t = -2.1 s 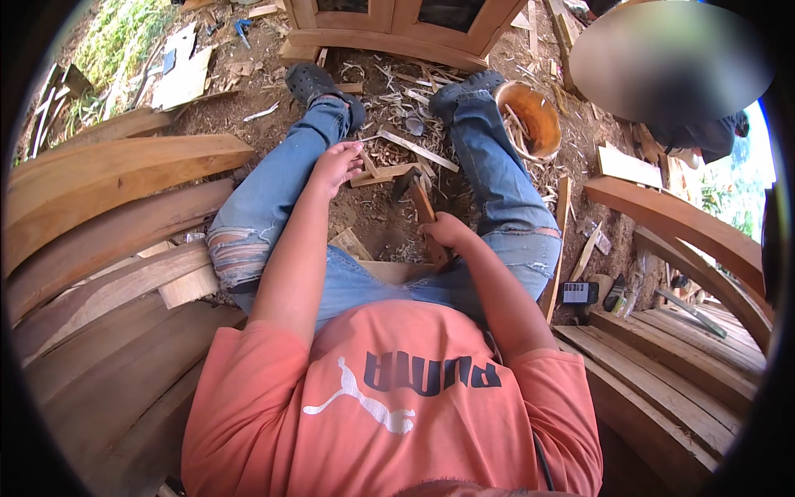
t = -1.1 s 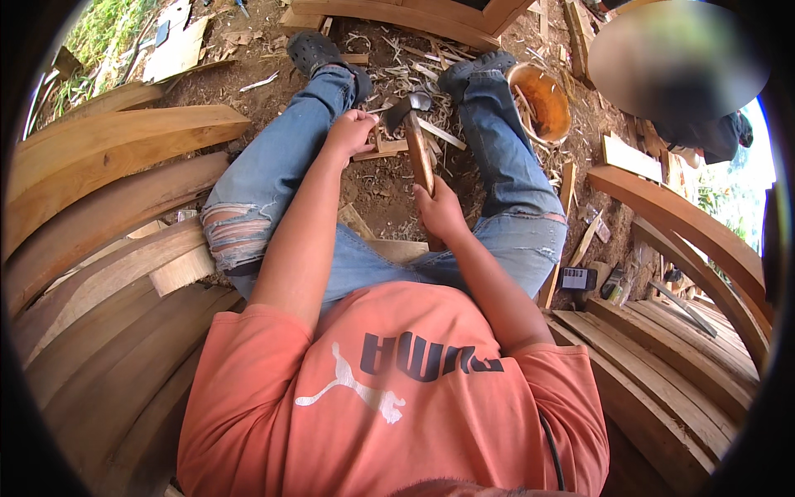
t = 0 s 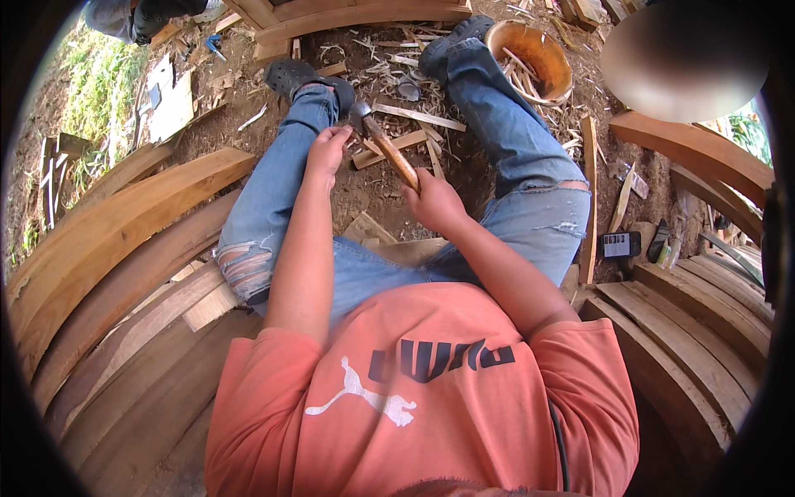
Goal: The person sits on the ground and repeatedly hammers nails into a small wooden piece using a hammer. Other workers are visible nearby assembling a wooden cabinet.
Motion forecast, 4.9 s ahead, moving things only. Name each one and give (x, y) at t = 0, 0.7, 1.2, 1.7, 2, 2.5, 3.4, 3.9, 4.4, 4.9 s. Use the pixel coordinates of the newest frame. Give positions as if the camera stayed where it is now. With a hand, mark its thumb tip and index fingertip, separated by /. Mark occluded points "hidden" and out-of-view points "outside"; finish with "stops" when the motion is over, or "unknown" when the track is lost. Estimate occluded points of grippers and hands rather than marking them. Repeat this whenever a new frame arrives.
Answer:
wooden-handled hatchet hammer: (391, 152) (397, 153) (397, 153) (390, 145) (389, 147) (391, 143) (394, 150) (389, 151) (396, 153) (402, 138)

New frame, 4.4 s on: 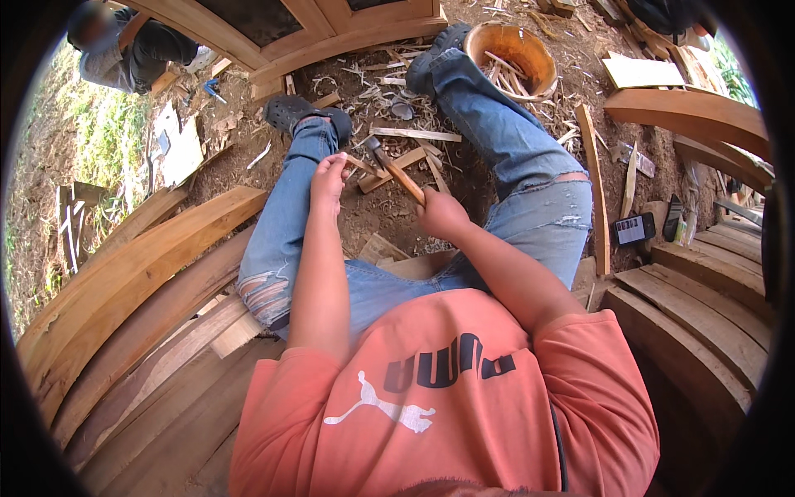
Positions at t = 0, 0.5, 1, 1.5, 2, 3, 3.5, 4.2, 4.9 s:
wooden-handled hatchet hammer: (399, 174) (402, 159) (400, 158) (393, 172) (390, 176) (396, 176) (388, 174) (401, 175) (397, 164)

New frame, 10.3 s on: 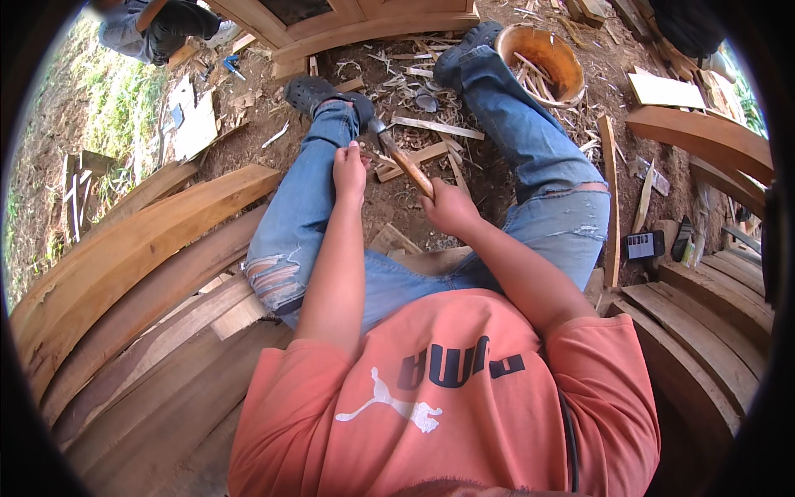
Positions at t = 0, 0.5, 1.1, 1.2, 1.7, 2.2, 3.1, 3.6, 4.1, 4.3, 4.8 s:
wooden-handled hatchet hammer: (405, 163) (410, 146) (415, 153) (415, 176) (411, 163) (404, 164) (409, 149) (406, 167) (419, 156) (410, 149) (409, 166)

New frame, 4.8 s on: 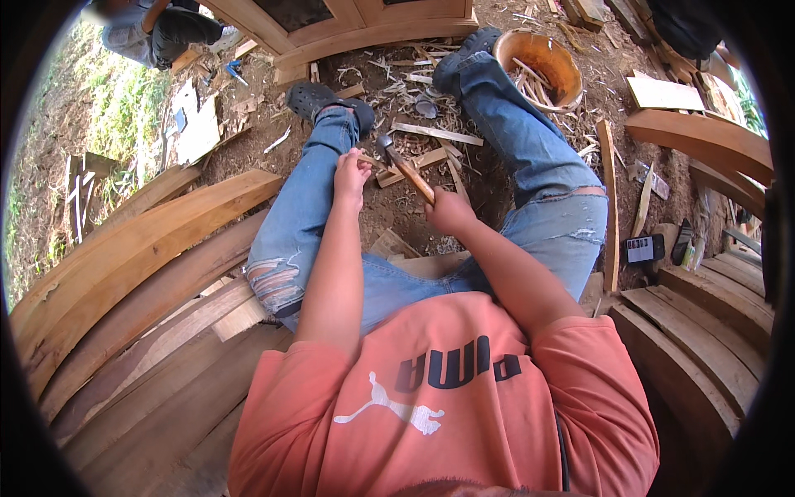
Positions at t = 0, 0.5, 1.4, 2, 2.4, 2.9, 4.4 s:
wooden-handled hatchet hammer: (409, 173) (410, 179) (408, 164) (411, 159) (413, 156) (414, 155) (402, 161)

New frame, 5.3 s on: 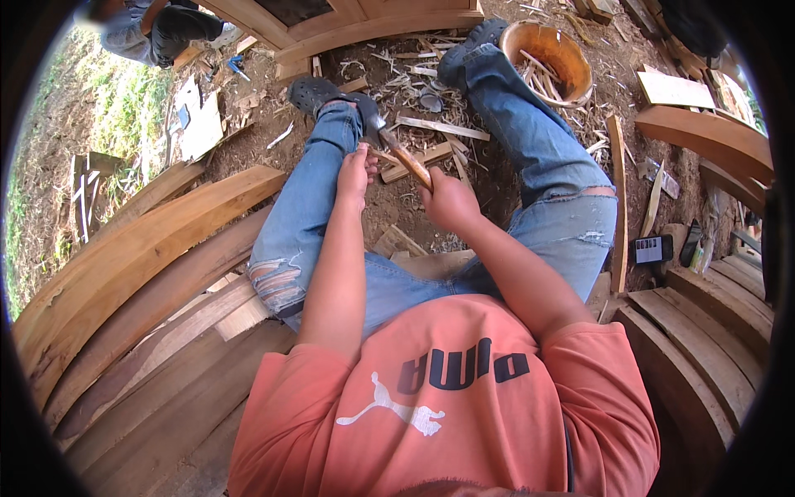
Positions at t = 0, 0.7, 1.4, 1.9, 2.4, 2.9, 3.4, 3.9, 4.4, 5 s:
wooden-handled hatchet hammer: (405, 157) (419, 153) (417, 149) (416, 150) (415, 160) (412, 160) (417, 148) (431, 167) (423, 160) (418, 151)
right hand: (423, 187)/(434, 182) (432, 183)/(444, 181) (433, 183)/(445, 178) (432, 186)/(444, 181) (434, 192)/(444, 188) (432, 187)/(442, 182) (432, 184)/(443, 179) (443, 194)/(452, 190) (434, 189)/(445, 184) (431, 191)/(442, 186)

